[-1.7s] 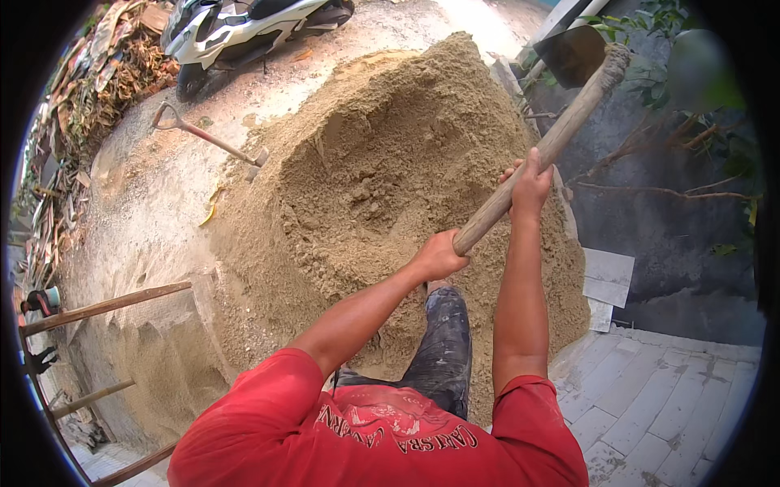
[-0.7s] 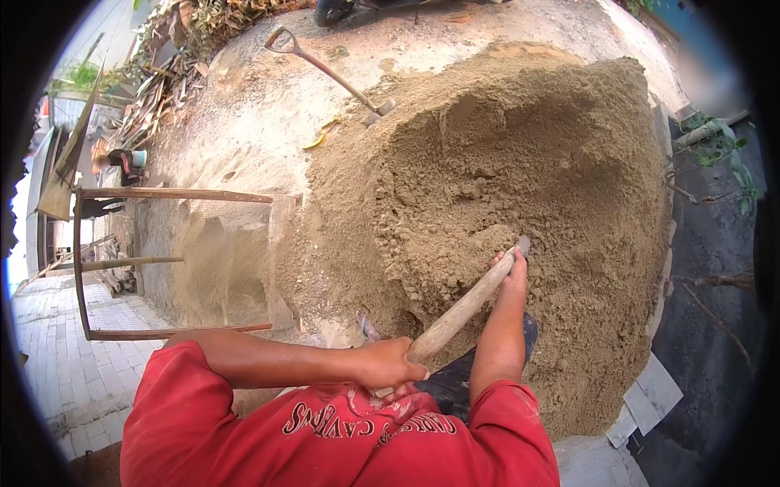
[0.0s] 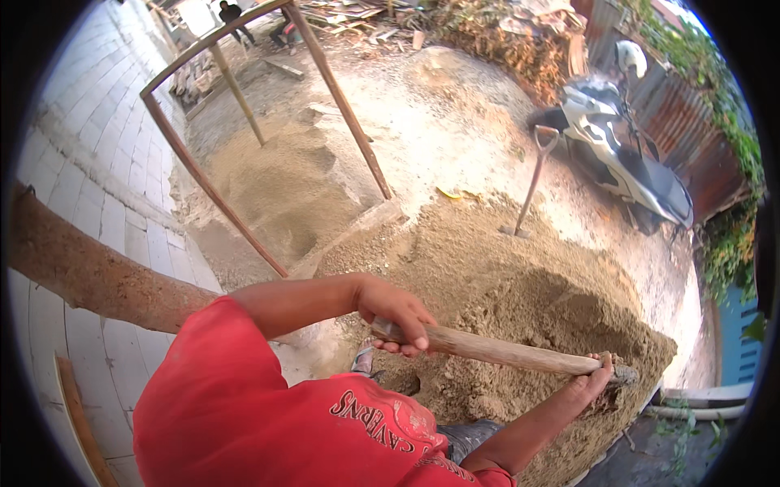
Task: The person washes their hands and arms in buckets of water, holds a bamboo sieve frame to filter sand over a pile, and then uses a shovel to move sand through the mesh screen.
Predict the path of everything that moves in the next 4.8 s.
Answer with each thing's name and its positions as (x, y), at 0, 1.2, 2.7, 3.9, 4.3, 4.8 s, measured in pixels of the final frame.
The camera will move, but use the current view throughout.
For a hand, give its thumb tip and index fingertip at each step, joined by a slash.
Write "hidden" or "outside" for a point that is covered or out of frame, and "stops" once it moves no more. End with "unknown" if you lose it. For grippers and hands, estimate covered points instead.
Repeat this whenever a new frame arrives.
wooden-handled hoe: (506, 354) (436, 388) (496, 418) (321, 239) (426, 390) (508, 421)
left hand: (429, 349)/(427, 356) (346, 352)/(354, 344) (534, 444)/(520, 448) (231, 303)/(238, 285) (333, 362)/(350, 360) (405, 406)/(416, 399)
right hand: (608, 357)/(601, 357) (503, 406)/(495, 407) (518, 394)/(511, 390) (414, 184)/(403, 197) (502, 401)/(491, 404) (552, 416)/(545, 417)

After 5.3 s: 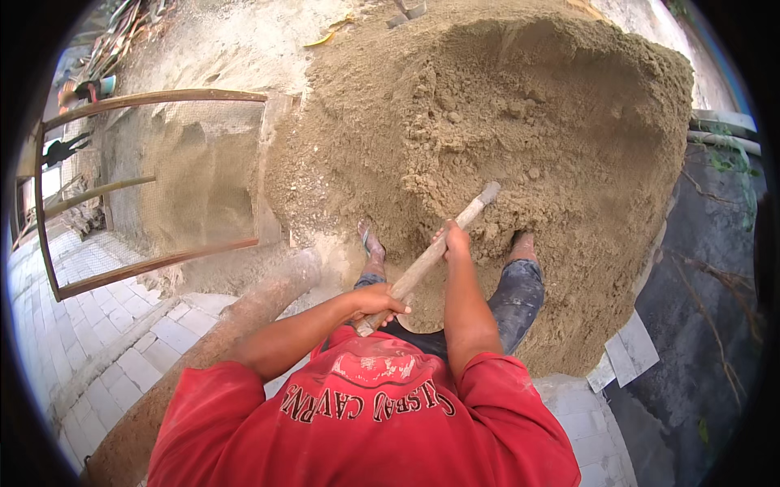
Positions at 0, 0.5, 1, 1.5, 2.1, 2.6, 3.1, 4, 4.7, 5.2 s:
wooden-handled hoe: (433, 256) (516, 279) (266, 257) (92, 301) (413, 256) (486, 266) (488, 147) (505, 269) (99, 330) (223, 265)
left hand: (412, 312)/(409, 307) (546, 358)/(531, 363) (180, 368)/(212, 360) (144, 392)/(126, 378) (291, 301)/(302, 282) (327, 310)/(335, 295) (429, 250)/(419, 243) (534, 365)/(506, 371) (150, 418)/(136, 408) (193, 365)/(179, 344)
right hand: (452, 218)/(448, 225) (521, 223)/(505, 224) (459, 62)/(461, 66) (63, 170)/(68, 185) (531, 203)/(516, 208) (559, 233)/(565, 234) (478, 142)/(475, 150) (556, 197)/(537, 199) (61, 157)/(76, 154) (292, 107)/(296, 130)

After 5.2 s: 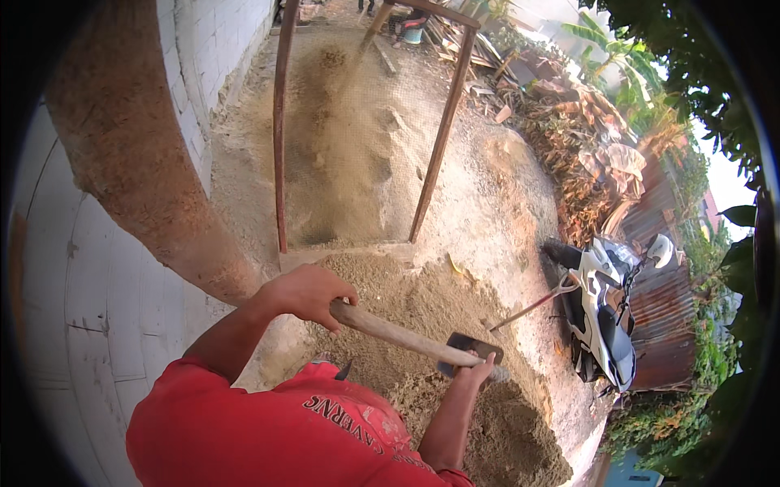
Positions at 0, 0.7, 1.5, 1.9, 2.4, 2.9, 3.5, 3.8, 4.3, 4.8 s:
wooden-handled hoe: (420, 345) outside (495, 480) (454, 474) (429, 459) (455, 477) (425, 254) (429, 257) (427, 438) (520, 461)
left hand: (336, 330)/(351, 305) (393, 414)/(393, 412) (462, 485)/(457, 480) (438, 486)/(431, 479) outside outside (270, 320)/(301, 287) (279, 259)/(298, 237) (382, 387)/(389, 378) (424, 439)/(423, 431)
right hand: (498, 357)/(481, 357) outside (500, 476)/(493, 477) (462, 468)/(455, 466) (434, 448)/(426, 442) (472, 476)/(468, 475) (552, 236)/(542, 234) (521, 255)/(507, 256) (458, 466)/(450, 463) (542, 459)/(540, 462)

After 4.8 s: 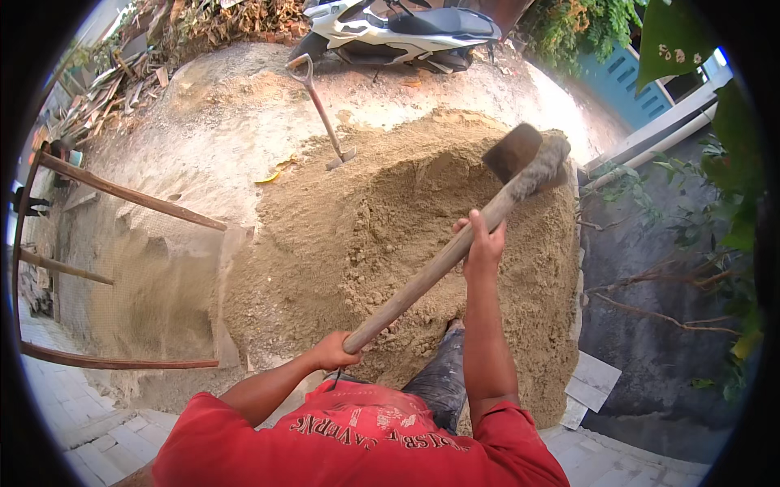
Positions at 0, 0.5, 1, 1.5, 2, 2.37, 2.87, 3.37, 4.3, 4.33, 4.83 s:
wooden-handled hoe: (461, 243) (443, 225) (453, 283) (465, 309) (399, 302) (107, 362) (220, 329) (368, 342) (413, 233) (415, 235) (441, 297)
left hand: (363, 357)/(359, 348) (449, 280)/(441, 280) (466, 319)/(460, 321) (507, 315)/(504, 322) (334, 354)/(342, 366) (139, 462)/(124, 453) (178, 404)/(162, 400) (269, 404)/(269, 398) (441, 283)/(438, 290) (442, 286)/(439, 293) (476, 310)/(469, 318)
right hand: (475, 213)/(483, 210) (440, 199)/(444, 207) (449, 252)/(444, 260) (471, 281)/(460, 283) (492, 229)/(482, 229) (128, 205)/(133, 212) (282, 225)/(278, 243) (421, 297)/(422, 300) (403, 221)/(405, 232) (404, 223)/(406, 234) (433, 252)/(428, 258)

